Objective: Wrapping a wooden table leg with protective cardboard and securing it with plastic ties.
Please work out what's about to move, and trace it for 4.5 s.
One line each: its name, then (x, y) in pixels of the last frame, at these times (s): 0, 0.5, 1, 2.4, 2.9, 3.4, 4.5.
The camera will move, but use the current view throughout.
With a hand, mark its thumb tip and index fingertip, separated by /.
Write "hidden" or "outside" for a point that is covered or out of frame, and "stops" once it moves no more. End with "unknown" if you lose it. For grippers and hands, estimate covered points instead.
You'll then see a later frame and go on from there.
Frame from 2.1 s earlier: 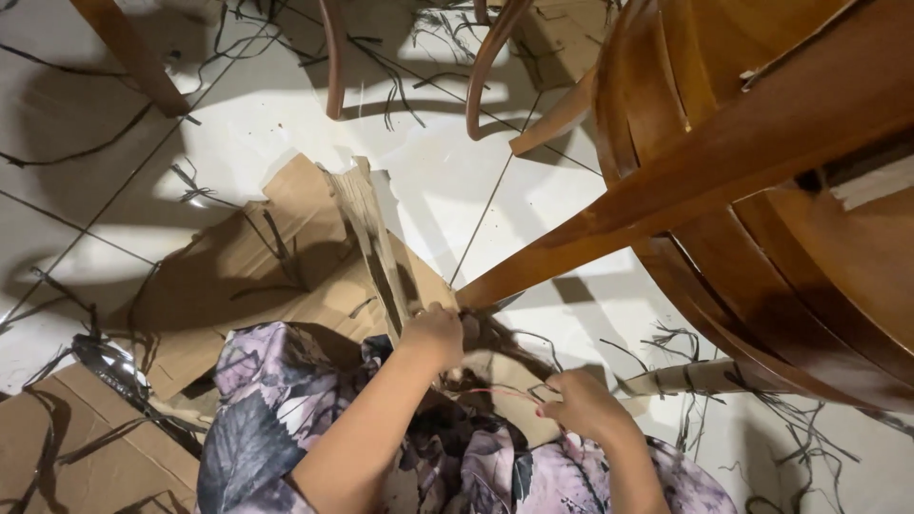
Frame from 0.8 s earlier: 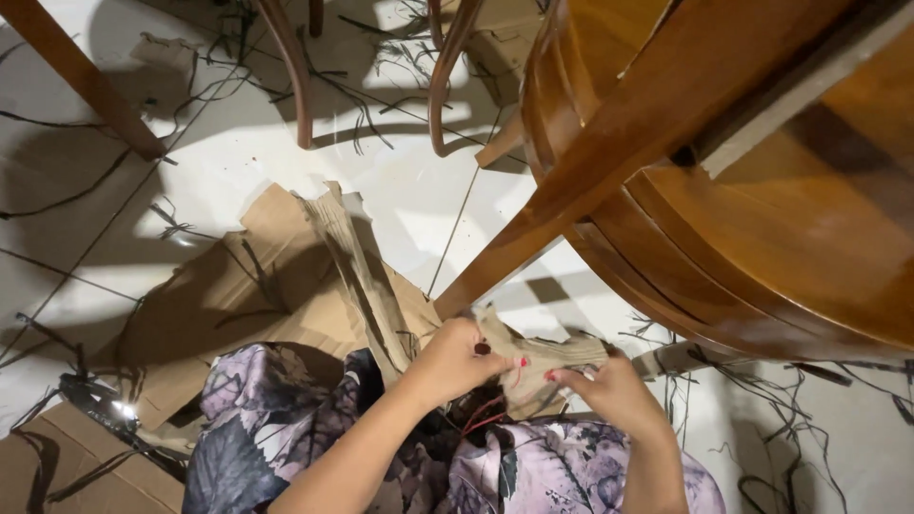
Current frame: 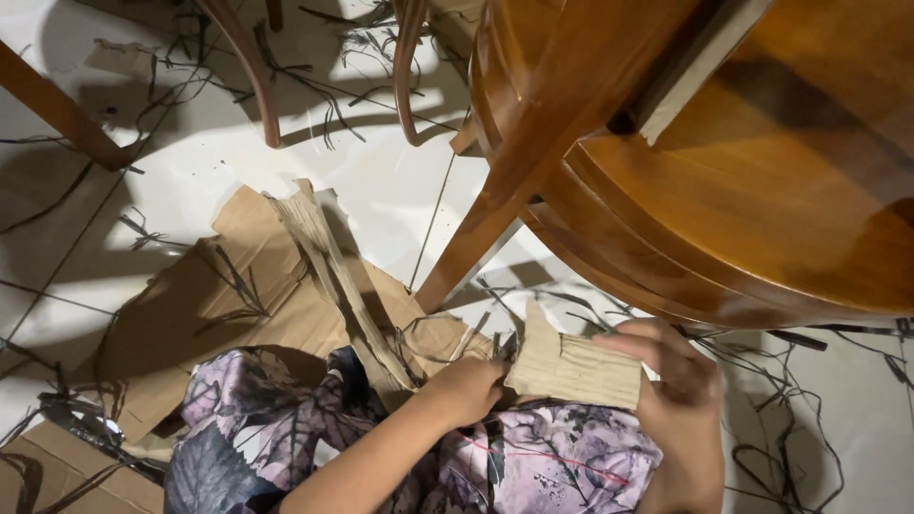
torn corrugated cardboard piece: (571, 367) (579, 334) (484, 320) (502, 270) (531, 309) (563, 341) (534, 318)
dark gray plastic tie: (571, 300) (524, 259) (534, 260) (608, 309) (645, 337) (673, 339) (618, 320)
left hand: (492, 393)/(496, 382) (461, 375)/(462, 324) (441, 375)/(429, 339) (487, 268)/(488, 216) (522, 308)/(512, 246) (547, 333)/(525, 281) (535, 308)/(516, 262)
right hand: (600, 375)/(601, 342) (621, 338)/(648, 324) (536, 332)/(546, 309) (698, 312)/(654, 347) (706, 319)/(685, 335) (759, 301)/(723, 322) (590, 315)/(604, 330)

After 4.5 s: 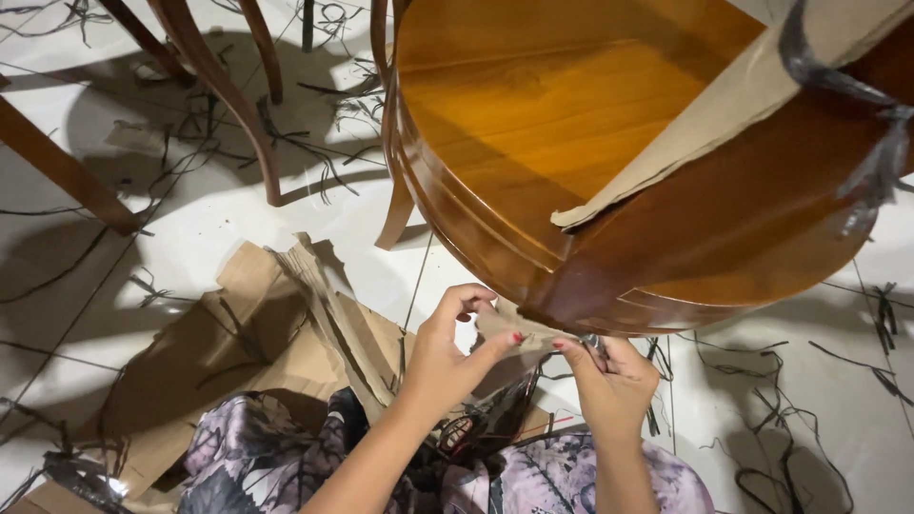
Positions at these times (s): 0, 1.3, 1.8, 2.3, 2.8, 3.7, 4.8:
torn corrugated cardboard piece: (511, 350) (507, 351) (529, 354) (533, 356) (532, 362) (530, 358) (492, 360)
dark gray plastic tie: (588, 347) (571, 341) (551, 352) (636, 348) (596, 381) (558, 332) (540, 349)
left hand: (509, 341)/(490, 301) (500, 338)/(480, 338) (501, 330)/(477, 333) (491, 337)/(474, 330) (491, 337)/(476, 328) (500, 338)/(478, 336) (494, 323)/(484, 300)
right hand: (563, 344)/(577, 357) (583, 349)/(588, 366) (570, 353)/(573, 360) (657, 391)/(655, 342) (609, 402)/(589, 393) (557, 340)/(564, 329) (503, 363)/(531, 348)

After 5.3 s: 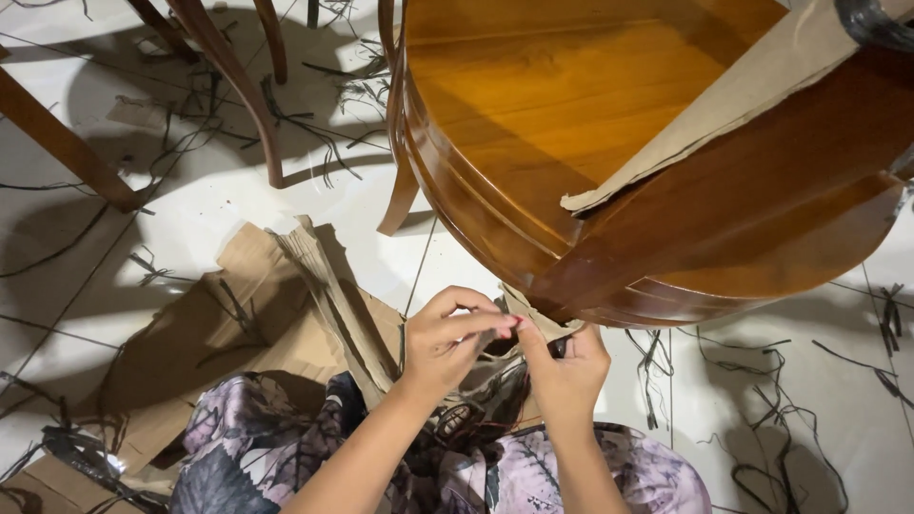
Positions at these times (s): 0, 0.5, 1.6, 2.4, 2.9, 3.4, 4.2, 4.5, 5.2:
torn corrugated cardboard piece: (523, 331) (528, 321) (517, 311) stops
dark gray plastic tie: (531, 340) (548, 348) (562, 390) (577, 363) (581, 366) (563, 348) (523, 320) (535, 318) (540, 329)
left hand: (496, 322)/(508, 324) (519, 351)/(522, 354) (572, 429)/(576, 433) (546, 353)/(558, 337) (552, 354)/(557, 349) (554, 350)/(556, 341) (537, 324)/(535, 321) (510, 317)/(484, 276) (536, 348)/(542, 339)
right hand: (525, 329)/(542, 311) (521, 336)/(525, 316) (528, 359)/(535, 342) (551, 379)/(560, 382) (586, 386)/(605, 390) (562, 364)/(570, 359) (564, 349)/(559, 336) stops

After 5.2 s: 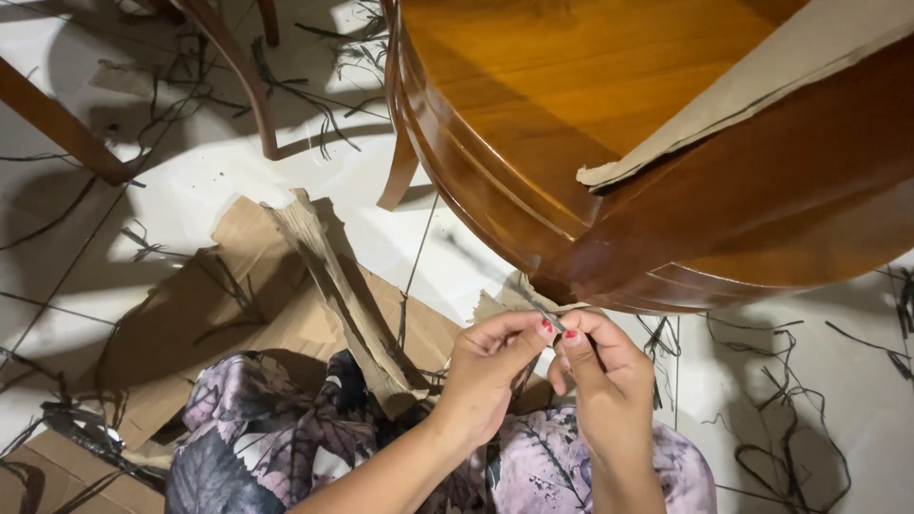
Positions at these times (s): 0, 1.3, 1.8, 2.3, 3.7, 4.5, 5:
dark gray plastic tie: (546, 314) (562, 313) (578, 333) (575, 357) (582, 354) (573, 325) (559, 326)
left hand: (541, 334)/(548, 324) (516, 332)/(537, 330) (555, 376)/(556, 382) (555, 392)/(584, 343) (562, 332)/(548, 289) (556, 339)/(542, 324) (544, 345)/(549, 303)
right hand: (568, 335)/(559, 323) (591, 308)/(597, 311) (591, 358)/(595, 355) (575, 397)/(582, 391) (581, 388)/(580, 365) (562, 373)/(573, 353) (558, 348)/(565, 336)

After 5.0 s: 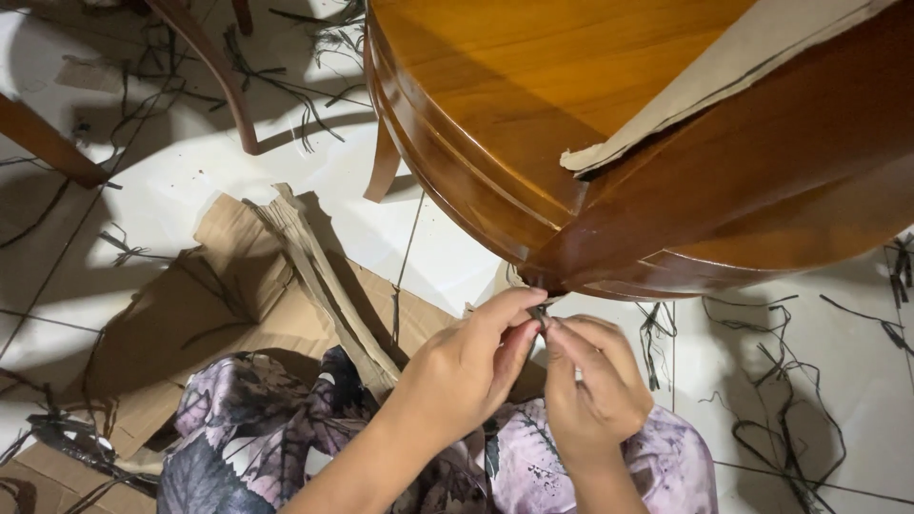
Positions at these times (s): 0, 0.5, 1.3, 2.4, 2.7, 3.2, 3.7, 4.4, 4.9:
dark gray plastic tie: (541, 314) (550, 327) (554, 330) (538, 307) (532, 303) stops
dark gray plastic tie: hidden hidden hidden hidden hidden hidden hidden (469, 363) (423, 348)
red plastic tie: hidden hidden hidden hidden hidden (426, 408) (427, 397) (425, 378) (412, 376)
left hand: (529, 334)/(530, 290) (508, 363)/(504, 314) (518, 342)/(539, 320) (429, 307)/(434, 275) (415, 425)/(408, 400) outside/(459, 442) (448, 506)/(444, 482) (438, 368)/(446, 358) (423, 335)/(417, 306)
right hand: (545, 335)/(551, 323) (542, 360)/(543, 340) (550, 337)/(541, 328) (580, 364)/(583, 346) (542, 416)/(533, 413) (462, 401)/(452, 392) (452, 389)/(449, 387) (470, 392)/(464, 372) (493, 399)/(486, 390)

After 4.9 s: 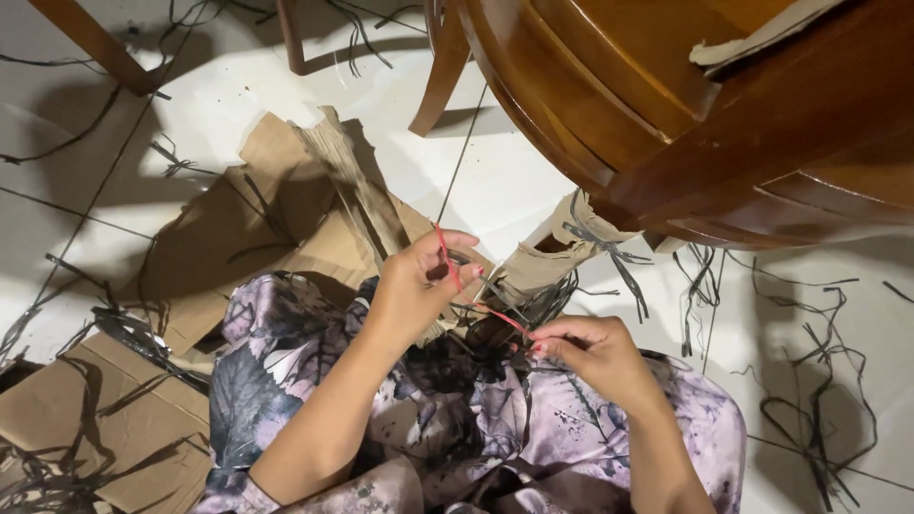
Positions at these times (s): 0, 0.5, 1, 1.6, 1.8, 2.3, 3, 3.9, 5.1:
dark gray plastic tie: (478, 286) (498, 309) (508, 322) (579, 293) (601, 291) (595, 268) (501, 183) (541, 275) (546, 295)
red plastic tie: (478, 303) (477, 334) (487, 345) (585, 370) (585, 370) (585, 370) (585, 370) hidden hidden
left hand: (480, 273)/(475, 244) (509, 318)/(510, 263) (512, 328)/(513, 263) (502, 288)/(488, 222) (529, 268)/(517, 249) (534, 245)/(509, 190) (533, 250)/(529, 204) (523, 285)/(541, 288) (545, 288)/(552, 292)
right hand: (539, 346)/(533, 337) (541, 333)/(544, 328) (522, 352)/(544, 336) (591, 306)/(596, 302) (627, 293)/(628, 300) (600, 256)/(602, 256) (578, 249)/(575, 238) (543, 273)/(542, 255) (522, 300)/(544, 286)

